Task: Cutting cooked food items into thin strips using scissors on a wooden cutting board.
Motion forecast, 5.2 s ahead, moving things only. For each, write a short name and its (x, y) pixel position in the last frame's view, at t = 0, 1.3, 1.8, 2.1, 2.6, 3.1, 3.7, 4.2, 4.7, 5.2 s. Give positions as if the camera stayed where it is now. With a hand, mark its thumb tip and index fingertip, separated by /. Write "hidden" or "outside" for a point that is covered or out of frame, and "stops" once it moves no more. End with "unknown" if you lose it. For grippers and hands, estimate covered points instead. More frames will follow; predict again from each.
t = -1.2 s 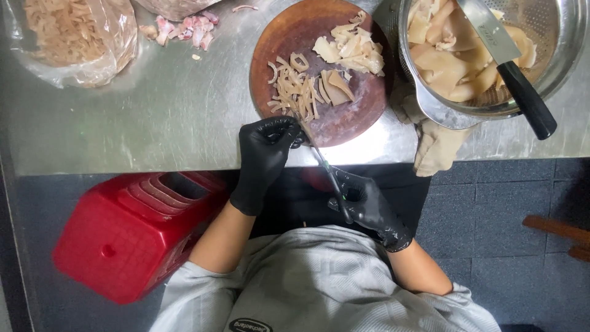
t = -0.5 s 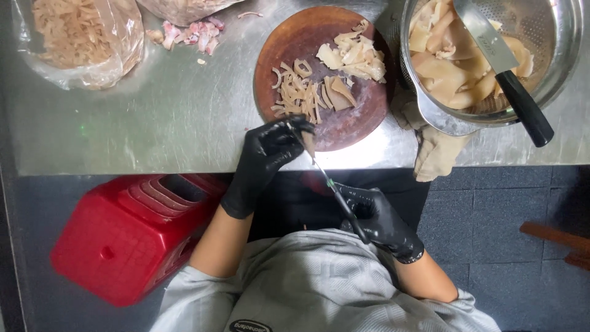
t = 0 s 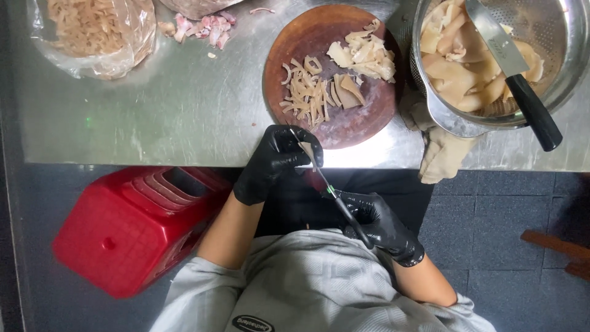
black-handled kitchen scissors: (330, 189) (328, 187) (327, 186) (350, 182) (375, 168) (358, 158) (363, 164) (375, 166) (354, 162) (338, 156)
small tan piece of cooked skin: (306, 150) (301, 144) (295, 125) hidden hidden hidden hidden hidden hidden hidden
bunch of thin tan food strips: (306, 92) (306, 92) (306, 92) (306, 92) (306, 92) (311, 97) (311, 106) (314, 105) (316, 106) (311, 103)
left hand: (317, 162)/(317, 148) (314, 154)/(313, 142) (311, 127)/(309, 117) (302, 97)/(292, 88) (314, 117)/(305, 64) (325, 121)/(317, 70) (331, 142)/(336, 82) (332, 119)/(332, 80) (331, 127)/(327, 80) (322, 104)/(320, 79)
right hand: (331, 229)/(327, 212) (333, 226)/(328, 193) (336, 224)/(331, 194) (351, 219)/(351, 186) (374, 211)/(380, 177) (361, 192)/(359, 182) (362, 201)/(366, 171) (376, 205)/(379, 170) (359, 197)/(352, 167) (343, 185)/(334, 163)

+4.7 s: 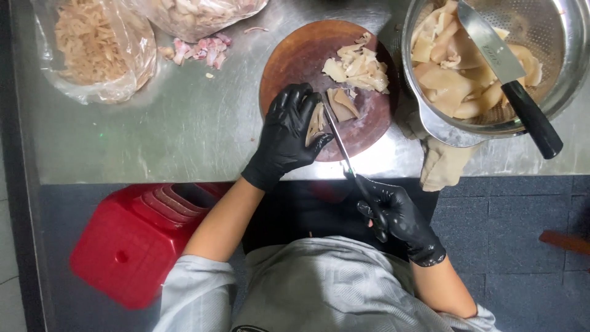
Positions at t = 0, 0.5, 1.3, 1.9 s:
black-handled kitchen scissors: (353, 173) (336, 169) (337, 172) (365, 179)
bunch of thin tan food strips: (313, 120) (307, 117) (306, 118) (318, 133)
left hand: (329, 139)/(322, 94) (318, 118)/(315, 94) (316, 121)/(310, 92) (330, 144)/(326, 126)
right hand: (359, 209)/(351, 179) (341, 198)/(332, 175) (343, 201)/(336, 175) (367, 215)/(360, 192)

